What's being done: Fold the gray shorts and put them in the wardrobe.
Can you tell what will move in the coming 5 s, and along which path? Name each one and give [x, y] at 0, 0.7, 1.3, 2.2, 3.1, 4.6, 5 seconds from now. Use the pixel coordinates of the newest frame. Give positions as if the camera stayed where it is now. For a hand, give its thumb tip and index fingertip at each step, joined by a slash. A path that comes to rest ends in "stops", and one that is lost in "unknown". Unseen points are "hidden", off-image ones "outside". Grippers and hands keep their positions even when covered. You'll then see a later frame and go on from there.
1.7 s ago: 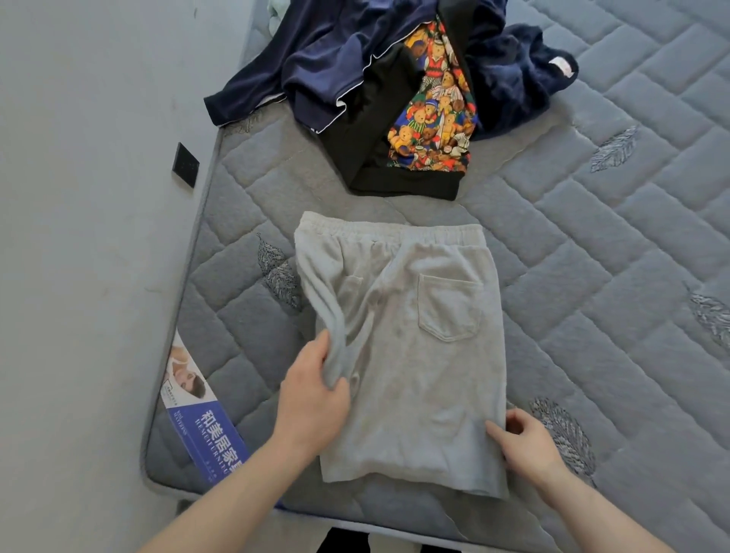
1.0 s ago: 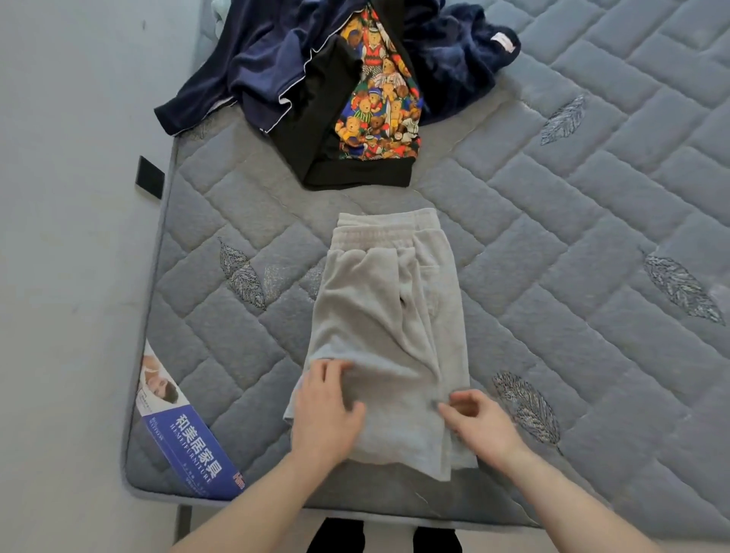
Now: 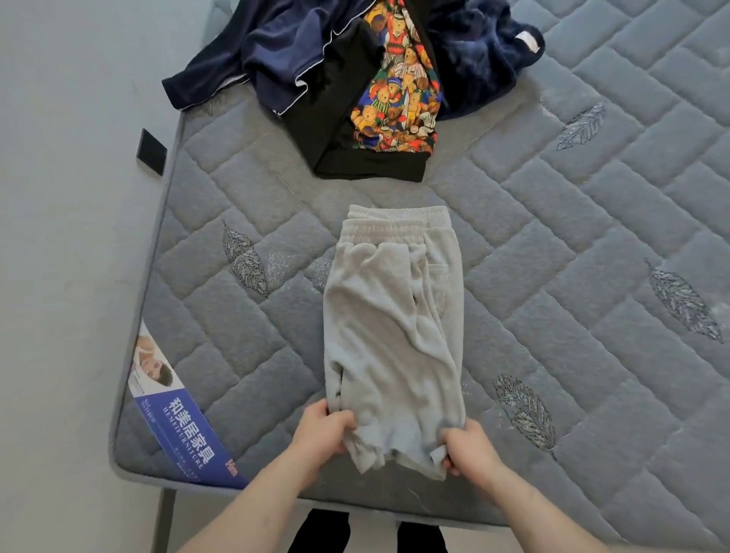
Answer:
gray shorts: [395, 340] [395, 343] [400, 336] [398, 369] [401, 380] [407, 426] outside
left hand: [354, 425]/[354, 413] [363, 243]/[343, 225] [384, 237]/[352, 219] [350, 333]/[368, 317] [363, 335]/[370, 305] [391, 428]/[362, 388] [525, 550]/[461, 447]
right hand: [452, 449]/[445, 446] [406, 246]/[425, 244] [436, 239]/[457, 231] [466, 332]/[455, 319] [435, 344]/[436, 312] [436, 415]/[456, 389] outside/[649, 485]

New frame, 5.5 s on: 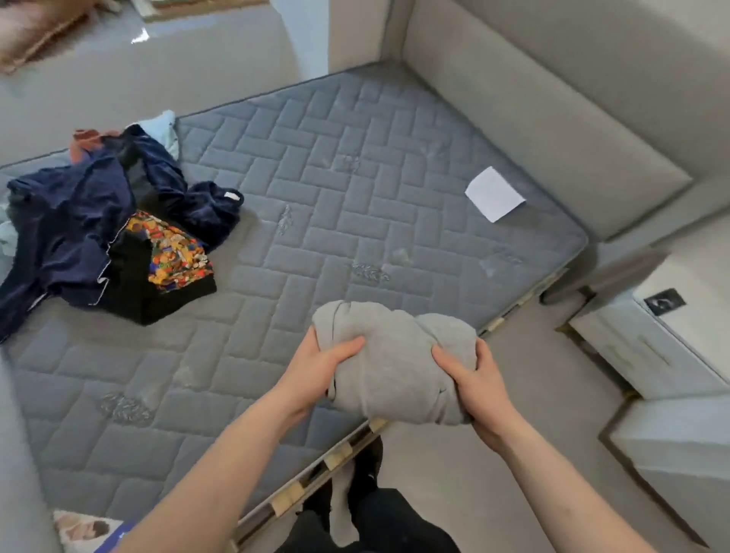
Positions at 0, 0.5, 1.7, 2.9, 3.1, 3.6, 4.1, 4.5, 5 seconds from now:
gray shorts: [395, 363] [602, 403] outside hidden hidden hidden hidden hidden hidden
left hand: [360, 343]/[348, 318] [661, 370]/[633, 334] outside unknown
right hand: [429, 349]/[448, 332] [729, 441]/outside outside unknown

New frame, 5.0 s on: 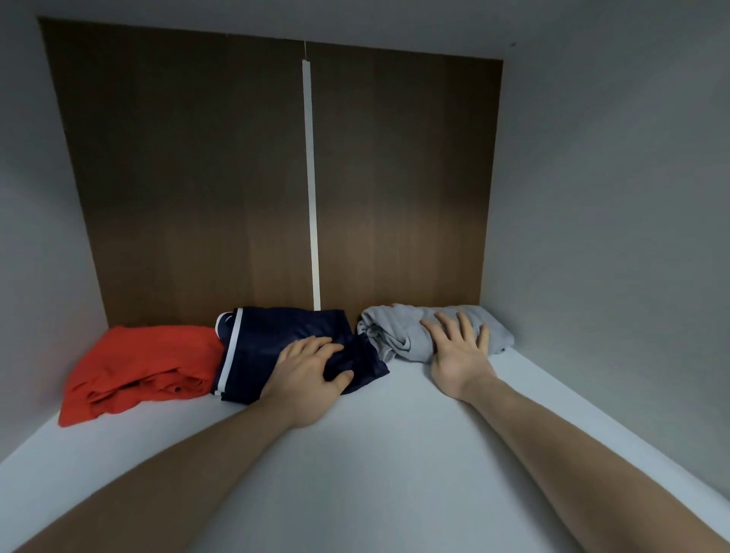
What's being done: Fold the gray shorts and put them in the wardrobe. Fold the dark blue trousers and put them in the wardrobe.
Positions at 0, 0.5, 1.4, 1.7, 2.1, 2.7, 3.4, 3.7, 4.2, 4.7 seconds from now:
gray shorts: [428, 331] [454, 325] [454, 325] hidden hidden hidden hidden hidden hidden hidden
right hand: [438, 354]/[426, 319] [407, 411]/[413, 381] unknown

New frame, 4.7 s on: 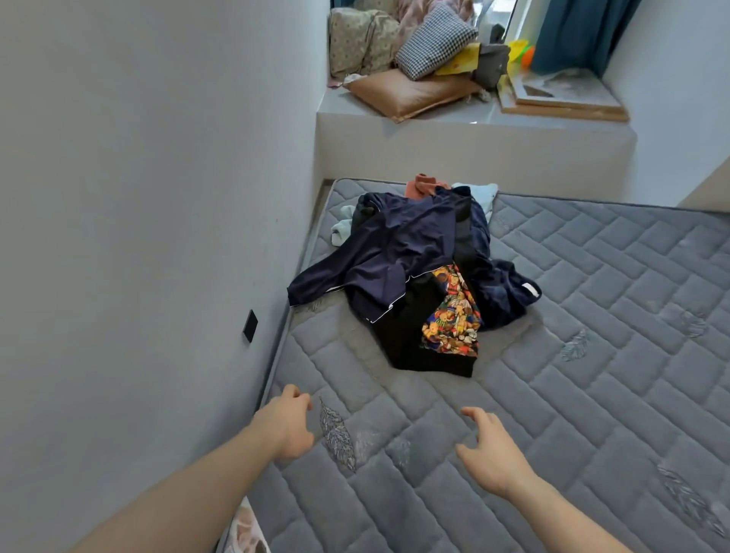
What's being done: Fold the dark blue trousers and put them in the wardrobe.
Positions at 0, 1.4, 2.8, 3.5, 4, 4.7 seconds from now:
dark blue trousers with white side stripes: [388, 249] [377, 295] [361, 436] outside [290, 460] [298, 490]
left hand: [311, 428]/[311, 403] [321, 430]/[318, 382] unknown
right hand: [456, 440]/[460, 406] [367, 409]/[366, 415] outside [273, 445]/outside unknown

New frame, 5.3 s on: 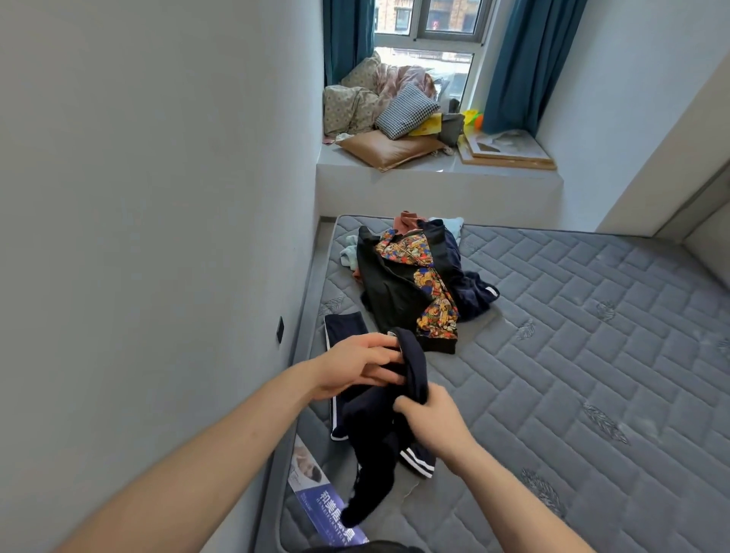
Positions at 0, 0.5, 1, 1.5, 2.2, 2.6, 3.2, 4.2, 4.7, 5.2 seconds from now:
dark blue trousers with white side stripes: [374, 416] [379, 398] [370, 408] [371, 427] [416, 425] [456, 233] [528, 96] [473, 447] [453, 466] [455, 464]
left hand: [387, 360]/[407, 349] [402, 463]/[383, 430] [354, 393]/[341, 399] [377, 420]/[346, 409] [382, 381]/[366, 384] [436, 129]/[426, 130] outside [457, 537]/[448, 536] outside outside/[433, 539]
right hand: [394, 405]/[402, 408] [416, 381]/[411, 371] [450, 421]/[459, 411] [419, 443]/[429, 451] [493, 406]/[503, 413] [559, 148]/[556, 157] outside outside/[548, 545] outside outside

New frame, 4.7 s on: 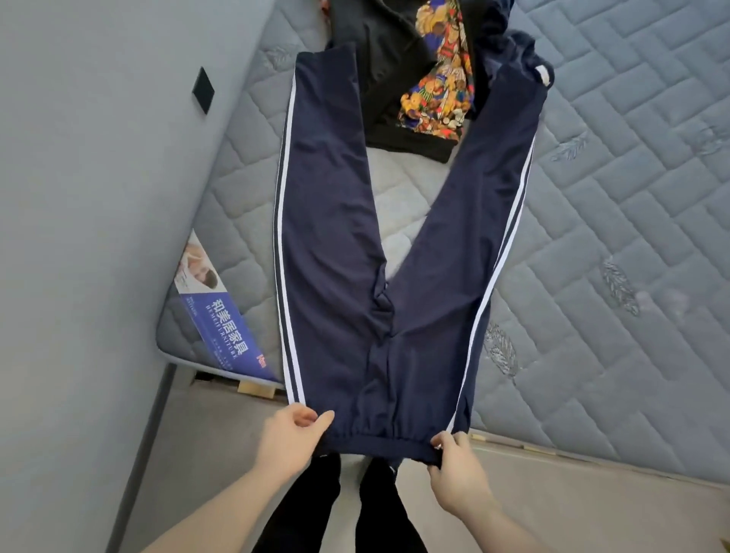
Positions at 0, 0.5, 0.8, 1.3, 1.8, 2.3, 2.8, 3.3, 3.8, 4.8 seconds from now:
dark blue trousers with white side stripes: [386, 302] [390, 301] [412, 303] [452, 282] [451, 264] [438, 250] [465, 236] [465, 228] [475, 193] [489, 168]
left hand: [330, 418]/[318, 425] [326, 412]/[329, 376] [392, 393]/[398, 349] [472, 405]/[469, 368] [425, 332]/[431, 314] [357, 284]/[344, 240] [352, 280]/[343, 241] [398, 221]/[369, 181] [395, 220]/[370, 178] [435, 186]/[367, 165]
right hand: [431, 461]/[430, 444] [453, 444]/[448, 431] [476, 427]/[470, 414] [523, 405]/[511, 394] [484, 345]/[481, 332] [425, 265]/[434, 260] [511, 262]/[507, 263] [456, 205]/[466, 190] [453, 140]/[452, 137] [504, 100]/[502, 114]

